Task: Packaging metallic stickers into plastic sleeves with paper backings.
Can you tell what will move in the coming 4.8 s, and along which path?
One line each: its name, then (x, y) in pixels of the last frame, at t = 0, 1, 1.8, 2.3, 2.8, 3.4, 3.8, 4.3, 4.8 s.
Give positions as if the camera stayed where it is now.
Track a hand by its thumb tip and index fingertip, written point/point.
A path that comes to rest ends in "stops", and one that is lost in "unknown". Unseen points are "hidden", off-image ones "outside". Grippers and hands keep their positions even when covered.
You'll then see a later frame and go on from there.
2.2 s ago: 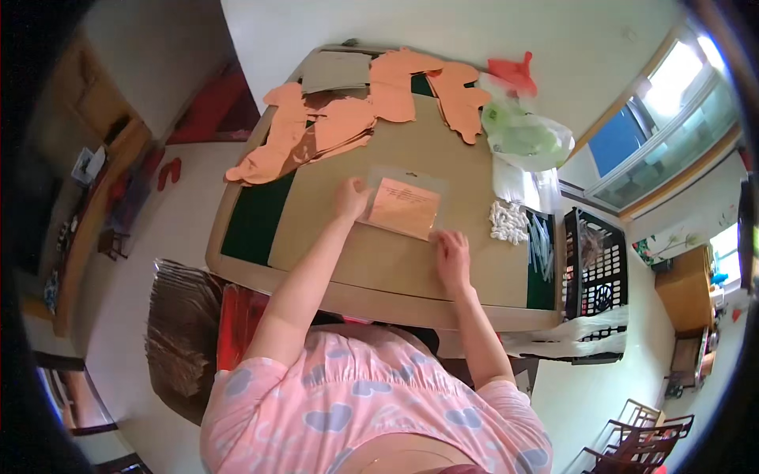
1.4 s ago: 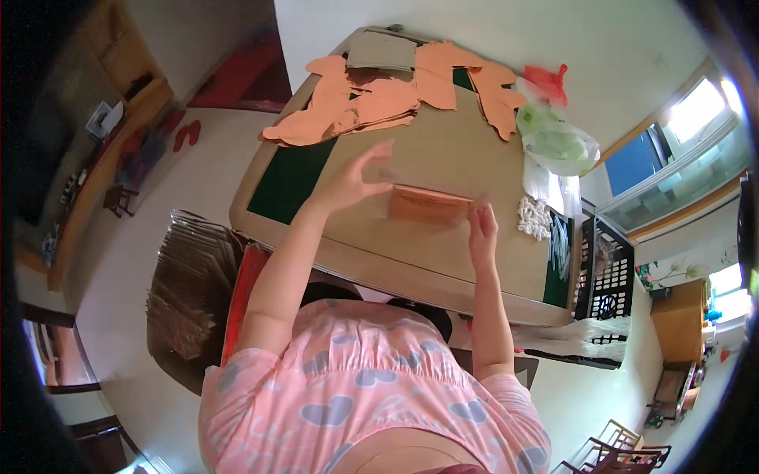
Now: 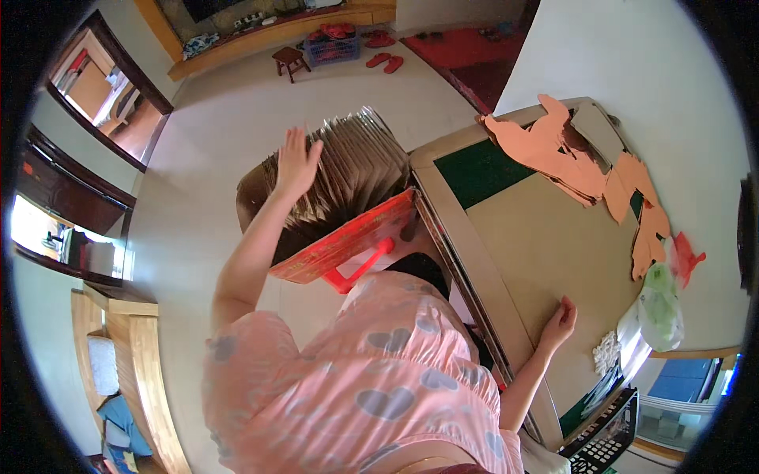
copper foil letter A: hidden hidden hidden (574, 208) (563, 214) (555, 218) (564, 260) (568, 270) (572, 247)
left hand: (315, 143)/(301, 124) (393, 290)/(392, 294) (545, 184)/(547, 181) (557, 192)/(561, 187) (556, 193)/(560, 189) (532, 236)/(543, 216) (522, 281)/(541, 263) (555, 208)/(557, 199) (577, 181)/(577, 175)
right hand: (564, 308)/(564, 300) (554, 308)/(552, 303) (573, 218)/(575, 206) (567, 225)/(569, 214) (570, 223)/(573, 222) (572, 228)/(576, 218) (576, 289)/(590, 280) (589, 312)/(600, 308) (594, 283)/(605, 279)

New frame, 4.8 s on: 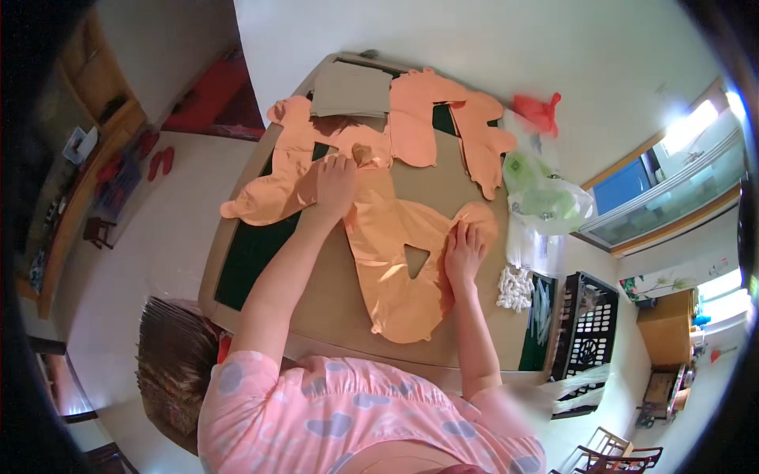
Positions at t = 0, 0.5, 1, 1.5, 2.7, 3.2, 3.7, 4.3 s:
copper foil letter A: (401, 235) (414, 234) (425, 240) (409, 244) (383, 226) (366, 219) (368, 220) (365, 249)
copper foil letter with rounded arms: hidden hidden hidden (479, 148) (439, 241) (426, 243) (424, 253) (420, 247)
left hand: (355, 174)/(351, 168) (401, 191)/(401, 184) (404, 232)/(406, 223) (362, 255)/(367, 243) (371, 280)/(372, 258) (370, 279)/(369, 254) (391, 302)/(405, 282) (395, 197)/(400, 181)
right hand: (453, 239)/(462, 224) (404, 323)/(383, 304) (489, 214)/(474, 216) (475, 156)/(483, 157) (438, 248)/(443, 254) (414, 262)/(418, 239) (453, 251)/(459, 232) (439, 185)/(441, 171)

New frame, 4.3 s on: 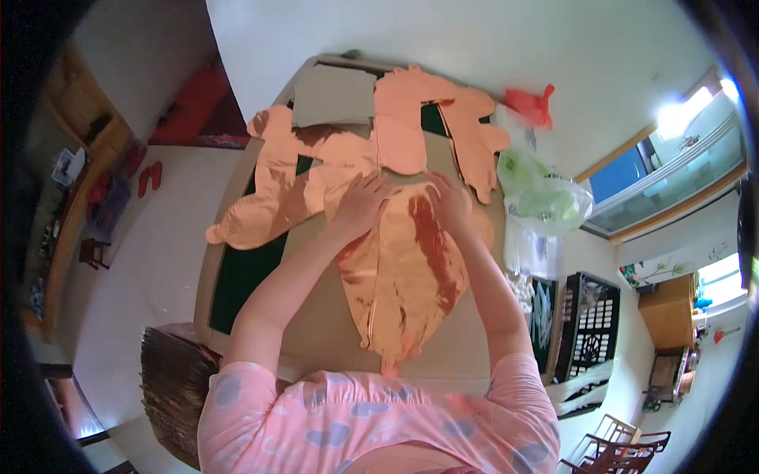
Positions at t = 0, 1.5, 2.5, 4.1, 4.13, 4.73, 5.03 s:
copper foil letter A: (358, 261) (361, 255) (360, 244) (358, 224) stops
broad copper foil letter: (401, 124) (410, 125) (419, 259) (427, 264) stops
left hand: (386, 205)/(390, 188) (408, 131)/(409, 134) (373, 321)/(371, 301) (407, 279)/(412, 255) stops
right hand: (432, 189)/(433, 174) (439, 146)/(434, 146) (454, 228)/(453, 222) (452, 293)/(453, 277) (452, 293)/(453, 277) (464, 266)/(474, 265) (466, 264)/(470, 252)

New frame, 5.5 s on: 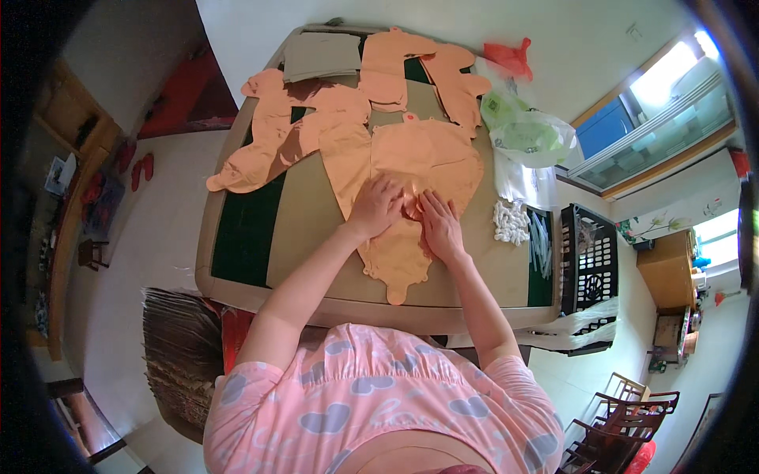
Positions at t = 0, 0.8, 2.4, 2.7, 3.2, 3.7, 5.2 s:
broad copper foil letter: (415, 192) (421, 195) (404, 213) (403, 212) (399, 213) (400, 215) (403, 222)
left hand: (401, 203)/(400, 182) (419, 190)/(419, 166) (418, 188)/(411, 163) (414, 168)/(410, 159) (417, 160)/(418, 151) (417, 163)/(416, 150) (416, 175)/(416, 156)
right hand: (425, 213)/(425, 195) (465, 151)/(473, 148) (425, 186)/(420, 166) (424, 186)/(422, 167) (423, 186)/(421, 166) (422, 187)/(419, 168) (451, 182)/(452, 182)

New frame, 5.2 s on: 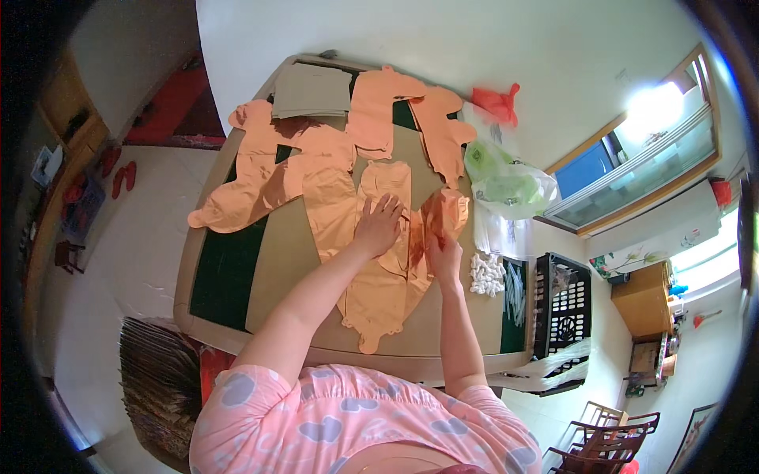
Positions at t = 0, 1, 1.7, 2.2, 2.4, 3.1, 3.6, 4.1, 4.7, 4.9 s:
copper foil letter with rounded arms: (439, 223) (435, 227) (406, 229) (395, 226) (389, 228) (388, 226) (382, 223) (382, 220) stops
broad copper foil letter: (382, 270) (384, 270) (378, 279) (377, 286) (375, 290) (373, 292) (374, 299) stops
left hand: (398, 225)/(399, 205) (405, 224)/(406, 204) (391, 233)/(391, 210) (400, 226)/(401, 210) (396, 229)/(395, 208) (391, 222)/(394, 197) (399, 243)/(407, 224) (392, 250)/(397, 230) stops
right hand: (432, 234)/(433, 234) (428, 227)/(428, 215) (429, 233)/(430, 214) (405, 240)/(406, 218) (413, 239)/(414, 218) (406, 247)/(404, 227) (405, 248)/(405, 229) (415, 249)/(412, 233) (417, 271)/(414, 250) (413, 293)/(405, 273)

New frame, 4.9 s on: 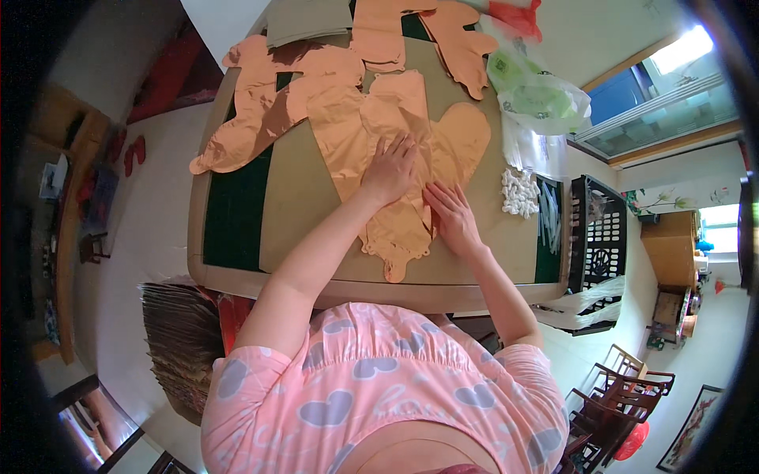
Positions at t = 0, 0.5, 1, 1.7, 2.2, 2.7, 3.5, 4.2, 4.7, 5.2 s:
copper foil letter A: (339, 142) (339, 142) (339, 142) (340, 151) (348, 150) (349, 149) (345, 159) (356, 146) (356, 163) (368, 162)
copper foil letter with rounded arms: (395, 130) (392, 128) (390, 128) (389, 152) (398, 152) (397, 148) (396, 143) (397, 142) (398, 143) (403, 165)
left hand: (412, 167)/(412, 142) (412, 167)/(413, 144) (410, 161)/(412, 139) (315, 108)/(299, 109) (331, 113)/(322, 119) (326, 107)/(319, 104) (364, 95)/(349, 86) (357, 50)/(338, 43) (341, 111)/(344, 103) (364, 152)/(339, 130)
right hand: (439, 213)/(427, 191) (450, 254)/(435, 240) (421, 150)/(415, 129) (418, 146)/(412, 125) (423, 150)/(417, 128) stops

